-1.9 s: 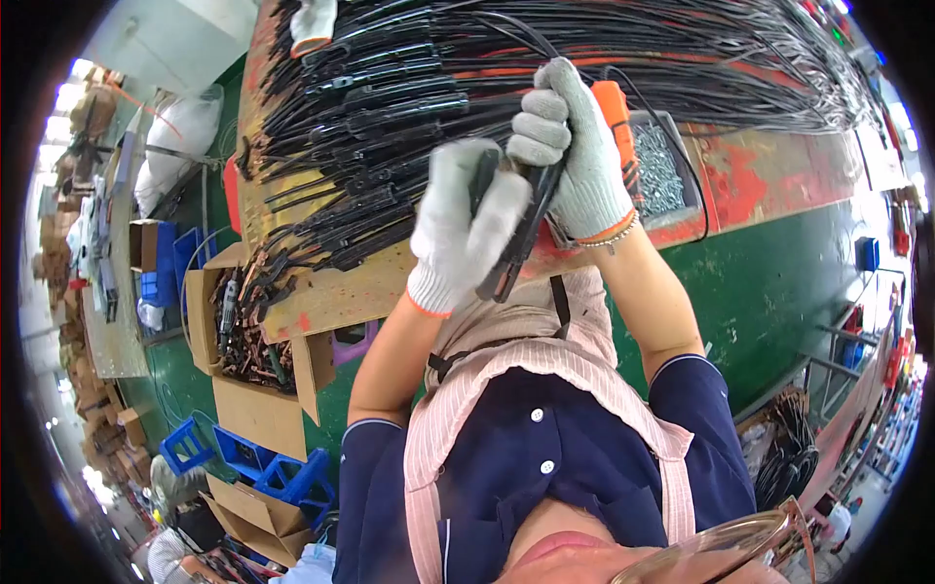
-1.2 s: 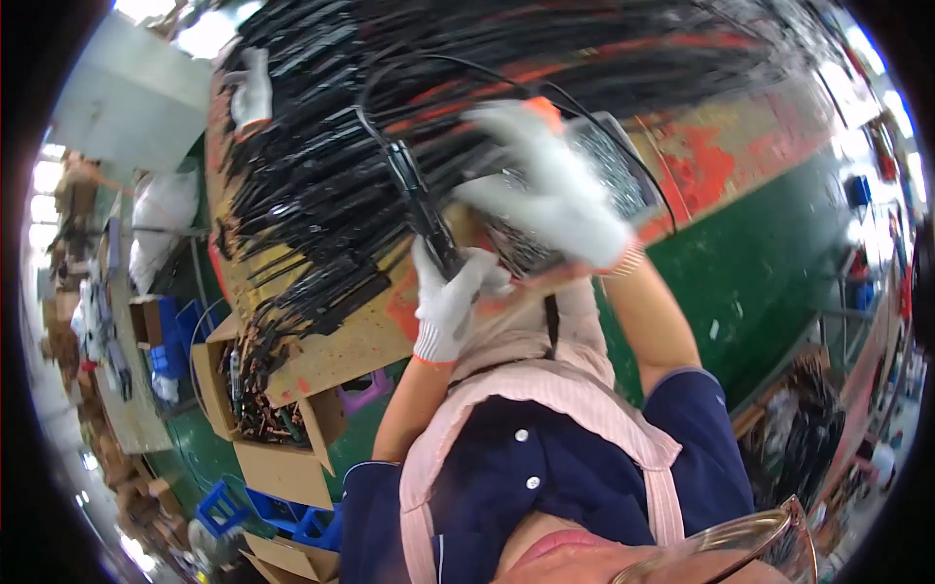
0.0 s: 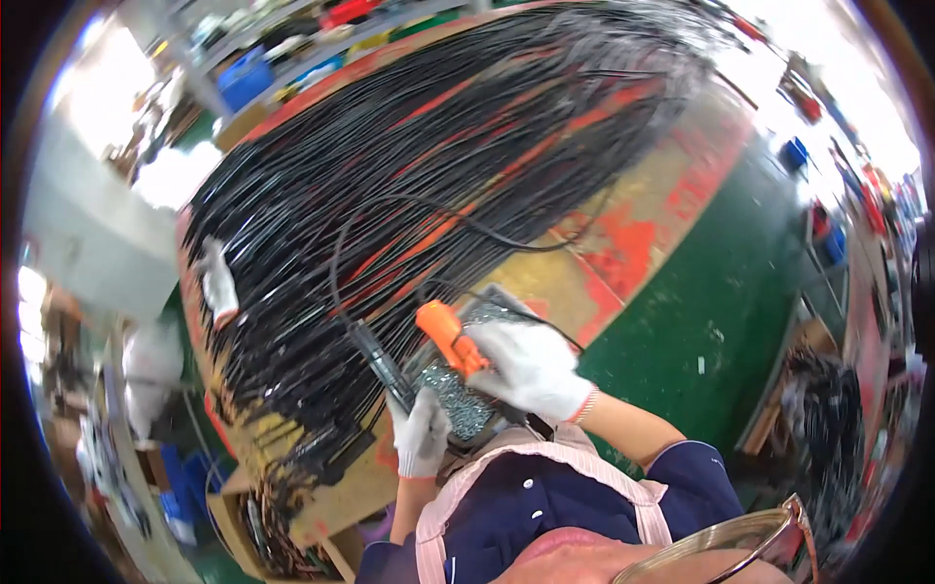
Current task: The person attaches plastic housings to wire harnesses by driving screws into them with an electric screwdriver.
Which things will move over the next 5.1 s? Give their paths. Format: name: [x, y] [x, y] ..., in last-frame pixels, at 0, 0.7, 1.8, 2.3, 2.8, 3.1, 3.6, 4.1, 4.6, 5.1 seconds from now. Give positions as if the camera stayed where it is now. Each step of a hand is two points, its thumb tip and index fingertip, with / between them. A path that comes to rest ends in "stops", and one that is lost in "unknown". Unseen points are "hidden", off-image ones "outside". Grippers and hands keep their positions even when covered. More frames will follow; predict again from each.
orange electric screwdriver: [454, 340] [591, 321] [559, 361] [582, 356] [585, 343] [579, 354] [563, 388] [545, 404] [599, 352] [599, 334]
black cable with plastic housing: [384, 368] [384, 355] [388, 361] [389, 360] [406, 367] [408, 365] [413, 361] [417, 360] [403, 357] [398, 361]
left hand: [429, 389]/[410, 380] [423, 379]/[413, 371] [431, 392]/[412, 366] [426, 382]/[421, 367] [381, 391]/[429, 371] [385, 389]/[425, 367] [393, 384]/[424, 359] [396, 385]/[424, 361] [403, 385]/[441, 379] [451, 386]/[423, 372]
right hand: [480, 385]/[473, 330] [597, 314]/[583, 293] [501, 364]/[529, 314] [560, 346]/[579, 308] [595, 317]/[594, 302] [575, 337]/[583, 312] [525, 395]/[543, 345] [466, 386]/[479, 326] [528, 339]/[573, 277] [554, 323]/[581, 286]

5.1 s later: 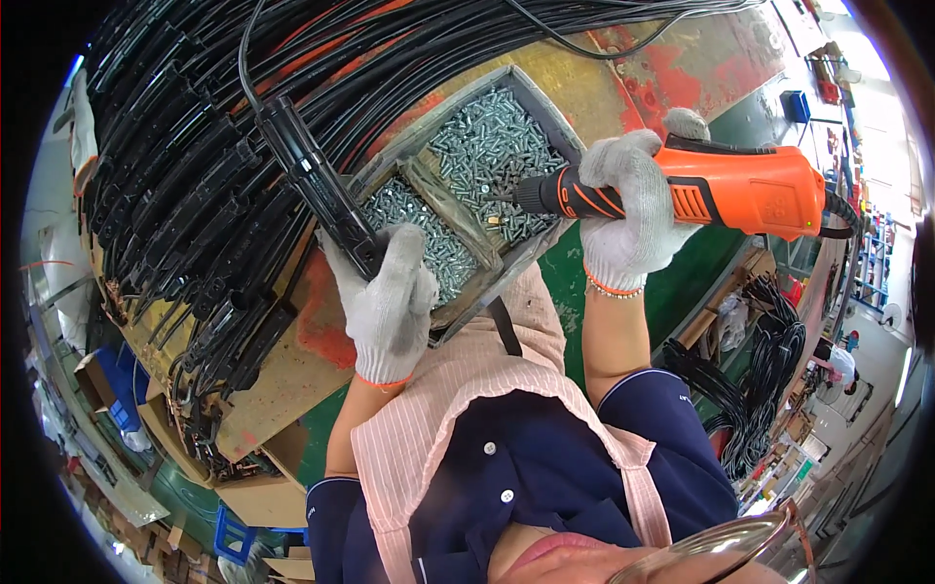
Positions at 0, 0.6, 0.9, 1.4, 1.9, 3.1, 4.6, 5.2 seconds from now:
orange electric screwdriver: [672, 190] [701, 169] [641, 173] [621, 290] [553, 355] [680, 81] [682, 167] [623, 122]
black cable with plastic housing: [321, 187] [329, 183] [344, 171] [358, 160] [381, 155] [613, 20] outside outside
left hand: [410, 227]/[360, 202] [420, 232]/[366, 196] [428, 223]/[373, 190] [436, 217]/[365, 183] [441, 226]/[381, 188] [559, 17]/outside outside outside
right hand: [635, 154]/[674, 112] [757, 136]/[755, 119] [709, 119]/[717, 96] [663, 236]/[727, 122] [494, 263]/[681, 131] [653, 75]/[677, 24] [679, 154]/[691, 109] [609, 139]/[654, 64]

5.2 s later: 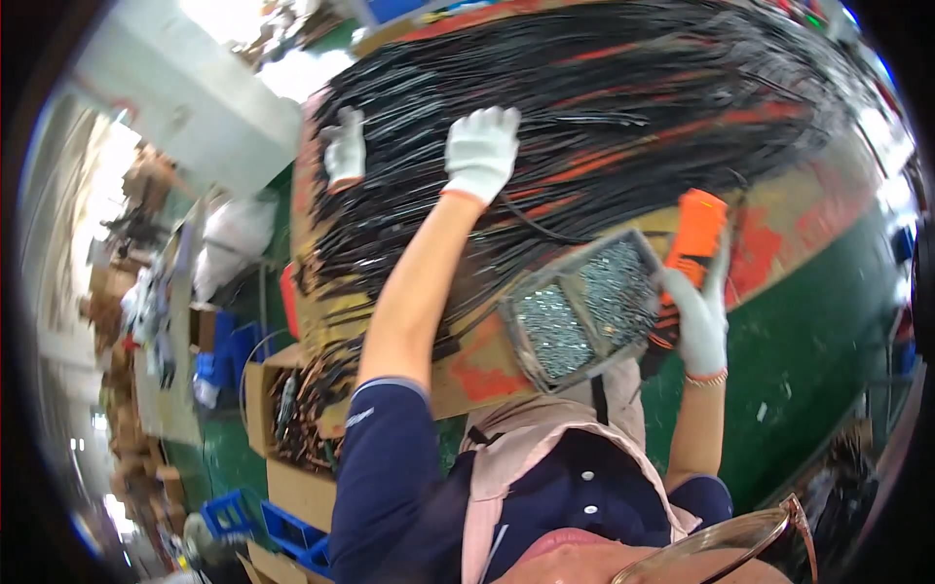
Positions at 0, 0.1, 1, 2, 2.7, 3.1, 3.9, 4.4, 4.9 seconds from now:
orange electric screwdriver: [687, 266] [660, 260] [610, 244] [610, 244] [610, 244] [610, 244] [610, 244] [610, 244] [665, 273]
black cable with plastic housing: hidden hidden [408, 364] [383, 364] [336, 415] [427, 339] [500, 342] [473, 270] [468, 287]
left hand: [522, 145]/[509, 120] [532, 188]/[512, 149] [352, 397]/[347, 391] [348, 436]/[335, 427] [358, 423]/[355, 409] [419, 343]/[484, 332] [493, 315]/[493, 291] [521, 317]/[495, 284] [510, 326]/[498, 305]
right hand: [673, 273]/[715, 228] [642, 271]/[689, 213] [463, 359]/[446, 347] [429, 352]/[417, 323] [367, 393]/[362, 390] [423, 223]/[418, 227] [525, 183]/[518, 192] [545, 245]/[567, 197] [655, 261]/[661, 228]

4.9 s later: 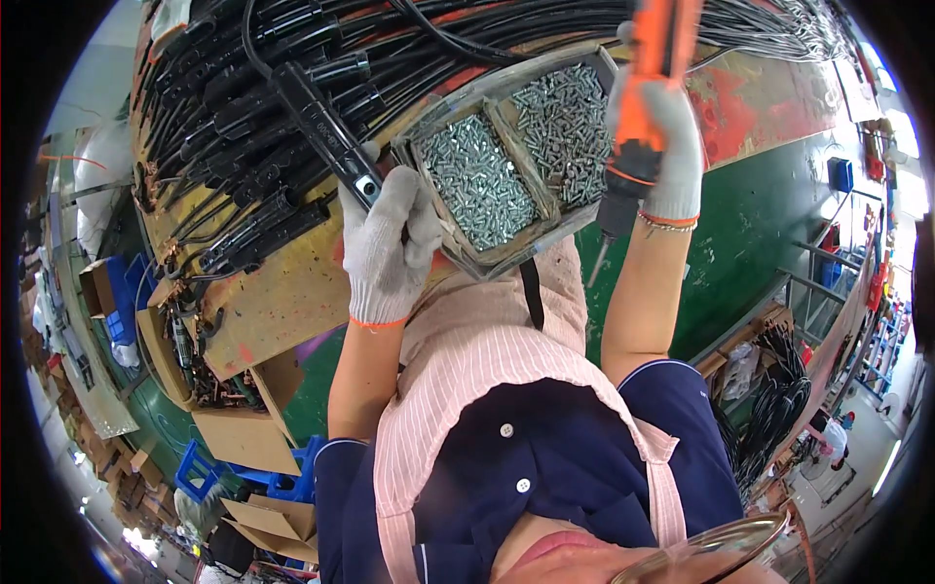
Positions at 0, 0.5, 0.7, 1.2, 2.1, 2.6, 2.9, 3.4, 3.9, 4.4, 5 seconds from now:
orange electric screwdriver: [644, 109] [661, 148] [648, 147] [720, 161] [694, 214] [679, 192] [759, 165] [708, 105] [729, 115] [669, 132] [671, 150]
black cable with plastic housing: [329, 134] [348, 139] [351, 138] [379, 143] [397, 135] [401, 131] [375, 138] [359, 157] [378, 143] [392, 125] [409, 120]
left hand: [406, 182]/[384, 153] [422, 172]/[386, 150] [426, 172]/[386, 148] [387, 172]/[422, 166] [378, 166]/[471, 179] [383, 171]/[422, 160] [429, 165]/[426, 149] [458, 183]/[404, 156] [473, 174]/[411, 144] [481, 165]/[438, 144] [486, 160]/[425, 141]
right hand: [640, 90]/[637, 50] [656, 134]/[759, 60] [622, 131]/[704, 48] [780, 148]/[809, 106] [723, 193]/[836, 126] [652, 118]/[761, 18] [738, 103]/[797, 48] [658, 71]/[730, 47] [785, 91]/[787, 79] [727, 106]/[767, 76] [645, 114]/outside

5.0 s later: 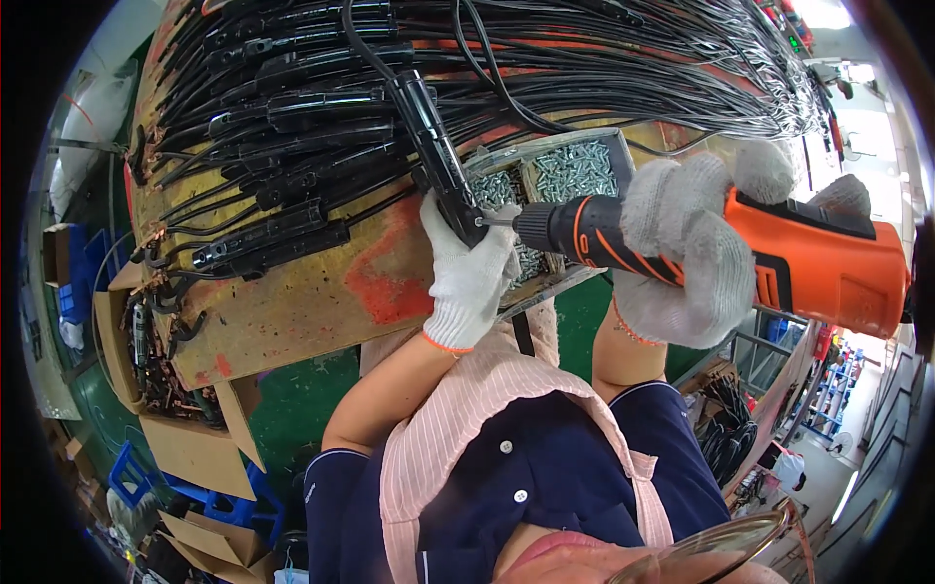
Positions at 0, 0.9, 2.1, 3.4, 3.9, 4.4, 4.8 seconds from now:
orange electric screwdriver: [716, 248] [755, 316] hidden [613, 152] stops
black cable with plastic housing: [437, 158] [422, 87] [610, 21] [610, 21] [610, 21] [610, 21] hidden
black cable with plastic housing: [289, 253] [289, 253] [289, 253] [237, 345] [362, 194] [470, 182] [340, 130]
left hand: [516, 214]/[453, 183] [533, 181]/[462, 130] [284, 267]/[272, 264] [225, 418]/[202, 403] [258, 232]/[375, 210] [456, 193]/[435, 125] [431, 188]/[385, 137]
right hand: [709, 226]/[782, 149] [802, 338]/[835, 324] [534, 109]/[549, 53] [237, 314]/[224, 308] [351, 74]/[364, 18] outside [573, 124]/[616, 69]

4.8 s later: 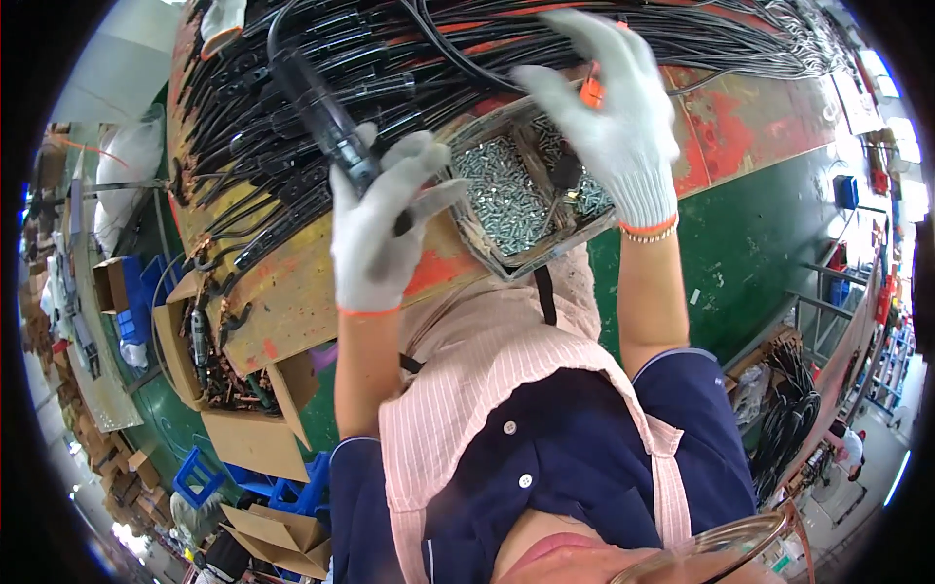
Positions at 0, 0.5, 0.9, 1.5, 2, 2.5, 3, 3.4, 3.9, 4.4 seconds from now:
orange electric screwdriver: [589, 102] [620, 105] [678, 145] [640, 132] [662, 138] [669, 154] [681, 172] [651, 166] [711, 158] [722, 160]
black cable with plastic housing: [333, 131] [340, 168] [379, 167] [380, 173] [377, 175] [412, 161] [412, 161] [421, 159] [410, 166] [386, 160]
left hand: [413, 163]/[374, 129] [408, 202]/[388, 180] [450, 198]/[428, 181] [459, 205]/[423, 184] [443, 196]/[429, 178] [408, 180]/[474, 184] [409, 180]/[469, 183] [417, 180]/[485, 191] [409, 179]/[477, 189] [472, 181]/[438, 163]
right hand: [524, 74]/[546, 10] [611, 81]/[633, 61] [770, 161]/[743, 70] [620, 123]/[639, 70] [673, 114]/[689, 76] [718, 124]/[718, 101] [712, 153]/[727, 108] [613, 184]/[648, 76] [670, 169]/[727, 69] [682, 131]/[711, 101]

